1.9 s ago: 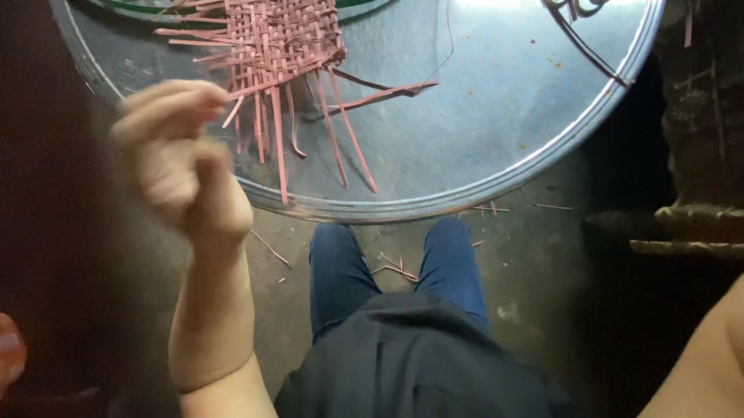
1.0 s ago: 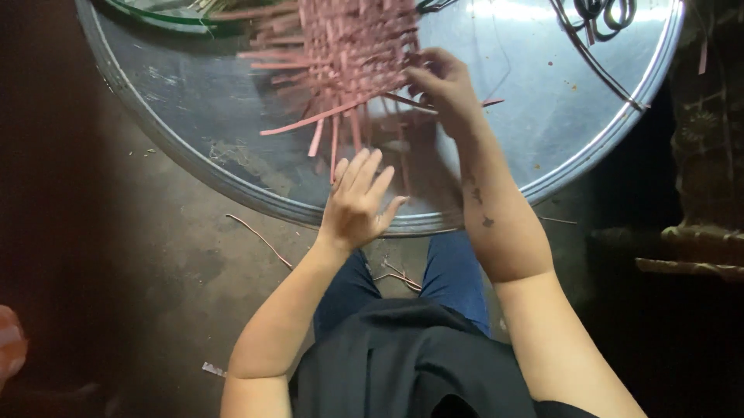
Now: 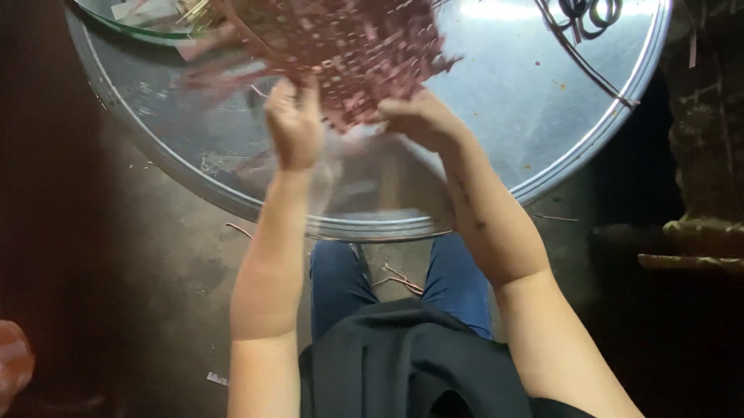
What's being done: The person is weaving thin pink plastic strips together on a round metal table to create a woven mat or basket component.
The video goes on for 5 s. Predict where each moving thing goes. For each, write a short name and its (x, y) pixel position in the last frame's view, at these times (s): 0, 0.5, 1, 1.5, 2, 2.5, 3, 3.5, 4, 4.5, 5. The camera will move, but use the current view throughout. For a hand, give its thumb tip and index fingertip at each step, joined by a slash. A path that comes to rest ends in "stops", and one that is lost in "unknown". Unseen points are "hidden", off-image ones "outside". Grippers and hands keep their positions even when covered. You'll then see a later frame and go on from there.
pink woven plastic mat: (360, 49) (334, 101) (314, 64) (366, 104) (418, 163) (426, 162) (419, 163) (423, 159) (430, 159) (430, 160) (421, 163)
left hand: (317, 74)/(317, 81) (295, 97)/(295, 94) (298, 66)/(300, 59) (325, 83)/(315, 56) (378, 115)/(379, 101) (372, 106)/(388, 111) (365, 100)/(389, 112) (363, 104)/(377, 122) (365, 100)/(372, 108) (356, 93)/(368, 110) (362, 97)/(368, 114)
right hand: (379, 110)/(372, 87) (406, 64)/(404, 63) (390, 58)/(389, 47) (505, 23)/(580, 16) (390, 46)/(389, 54) (394, 46)/(410, 61) (361, 73)/(368, 70) (360, 76)/(375, 86) (397, 65)/(385, 66) (398, 86)/(395, 67) (382, 103)/(399, 115)

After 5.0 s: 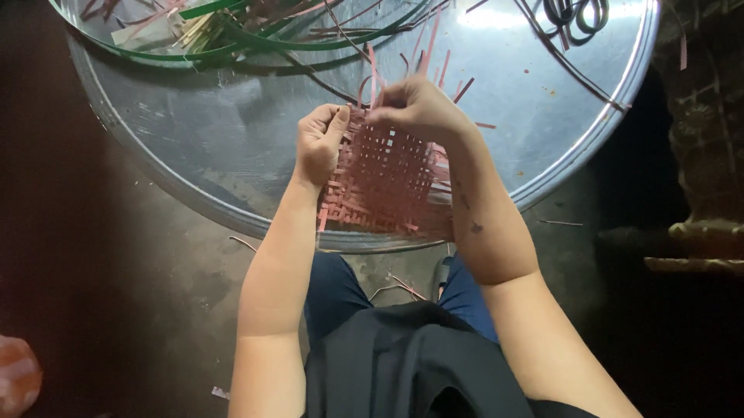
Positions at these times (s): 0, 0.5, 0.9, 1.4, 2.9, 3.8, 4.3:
pink woven plastic mat: (382, 171) (381, 170) (379, 171) (382, 172) (390, 153) (267, 72) (268, 80)
left hand: (346, 109)/(352, 124) (349, 110)/(357, 111) (349, 112)/(351, 108) (351, 112)/(347, 106) (357, 134)/(372, 121) (287, 114)/(285, 125) (297, 134)/(307, 151)
right hand: (365, 114)/(382, 125) (373, 89)/(377, 92) (360, 105)/(373, 101) (361, 107)/(378, 104) (368, 81)/(386, 82) (400, 144)/(399, 146) (395, 135)/(390, 129)

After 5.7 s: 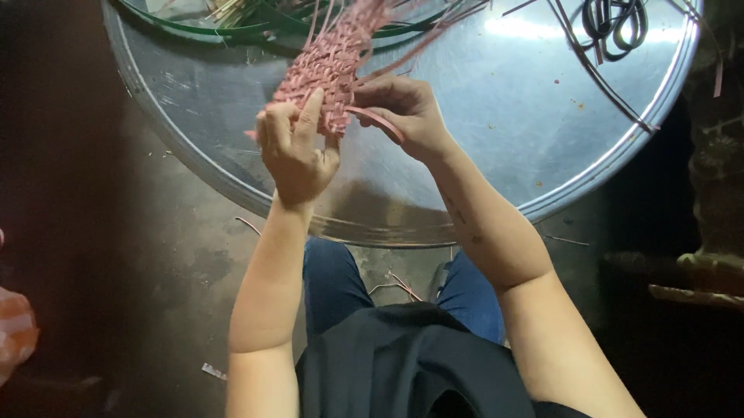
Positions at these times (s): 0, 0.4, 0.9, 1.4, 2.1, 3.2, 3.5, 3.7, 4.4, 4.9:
pink woven plastic mat: (325, 70) (340, 48) (343, 37) (346, 37) (379, 49) (340, 57) (274, 59) (276, 63) (273, 51) (291, 45)
left hand: (320, 115)/(315, 93) (337, 108)/(327, 89) (331, 110)/(346, 86) (360, 119)/(354, 98) (388, 173)/(350, 150) (361, 102)/(381, 106) (334, 83)/(361, 88) (315, 85)/(351, 87) (332, 83)/(350, 82) (354, 84)/(353, 74)
right hand: (359, 111)/(353, 95) (361, 118)/(359, 94) (369, 105)/(361, 99) (368, 86)/(375, 98) (424, 59)/(432, 69) (431, 43)/(437, 50) (443, 44)/(433, 48) (384, 95)/(373, 100) (361, 88)/(365, 110) (367, 82)/(368, 100)

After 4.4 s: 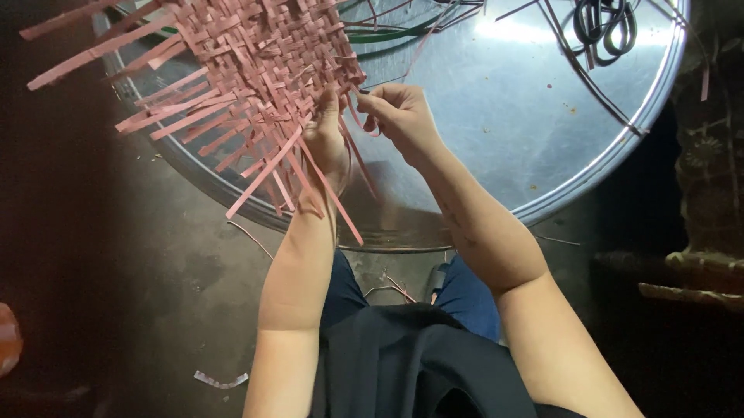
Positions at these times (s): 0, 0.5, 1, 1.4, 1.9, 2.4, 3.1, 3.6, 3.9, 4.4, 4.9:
pink woven plastic mat: (267, 58) (285, 52) (291, 47) (291, 51) (302, 52) (308, 51) (316, 56) (321, 56) (316, 55) (340, 68) (336, 66)
left hand: (327, 90)/(345, 88) (349, 91)/(348, 80) (350, 88)/(349, 78) (342, 91)/(341, 79) (348, 93)/(349, 77) (355, 98)/(357, 86) (360, 102)/(364, 88) (363, 103)/(362, 85) (363, 104)/(368, 86) (371, 104)/(354, 75) (380, 112)/(374, 90)
right hand: (357, 95)/(360, 116) (362, 89)/(364, 106) (359, 87)/(358, 103) (365, 84)/(360, 94) (377, 78)/(376, 94) (382, 75)/(376, 81) (389, 72)/(387, 84) (390, 71)/(388, 80) (387, 75)/(387, 79) (389, 71)/(389, 82) (399, 67)/(407, 72)

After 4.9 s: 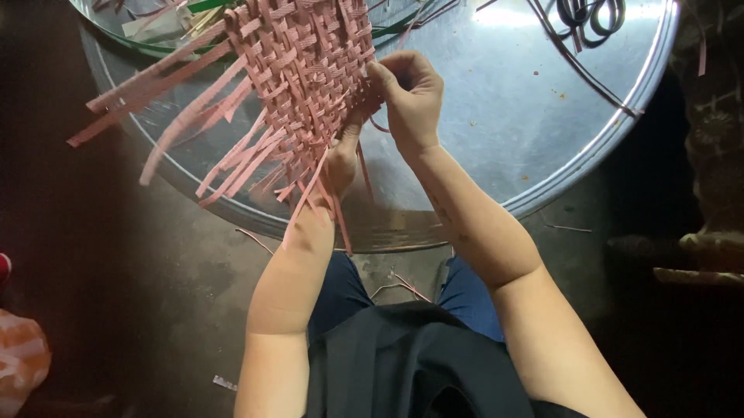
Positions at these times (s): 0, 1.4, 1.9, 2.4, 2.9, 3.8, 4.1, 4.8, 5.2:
pink woven plastic mat: (307, 70) (382, 69) (357, 66) (304, 57) (330, 91) (351, 131) (348, 114) (362, 134) (363, 141)
left hand: (356, 113)/(350, 90) (387, 134)/(394, 128) (377, 127)/(388, 126) (359, 119)/(354, 124) (322, 128)/(247, 80) (323, 102)/(315, 91) (314, 89)/(309, 78) (326, 100)/(333, 90) (337, 108)/(338, 102)
right hand: (369, 66)/(379, 71) (472, 11)/(471, 4) (474, 10)/outside (354, 88)/(357, 70) (386, 90)/(387, 84) (410, 55)/(412, 38) (432, 62)/(438, 54) (319, 91)/(317, 81) (324, 93)/(330, 94)

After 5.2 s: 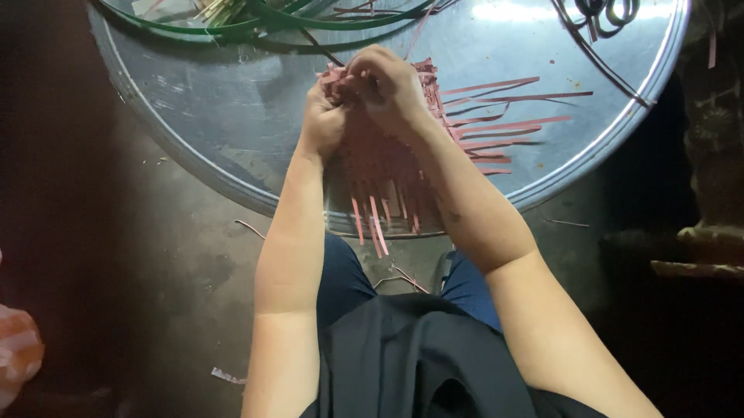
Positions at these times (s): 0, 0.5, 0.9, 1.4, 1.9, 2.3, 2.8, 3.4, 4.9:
left hand: (360, 91)/(361, 86) (333, 94)/(330, 75) (332, 95)/(325, 77) (336, 98)/(331, 83) (337, 99)/(333, 77) (338, 99)/(333, 78) (339, 100)/(335, 83) (343, 105)/(339, 82) (342, 87)/(329, 85)
right hand: (349, 76)/(356, 76) (379, 72)/(365, 66) (394, 50)/(387, 59) (376, 71)/(383, 80) (375, 69)/(386, 78) (373, 72)/(385, 80) (373, 70)/(386, 81) (361, 77)/(380, 88) (374, 67)/(371, 73)

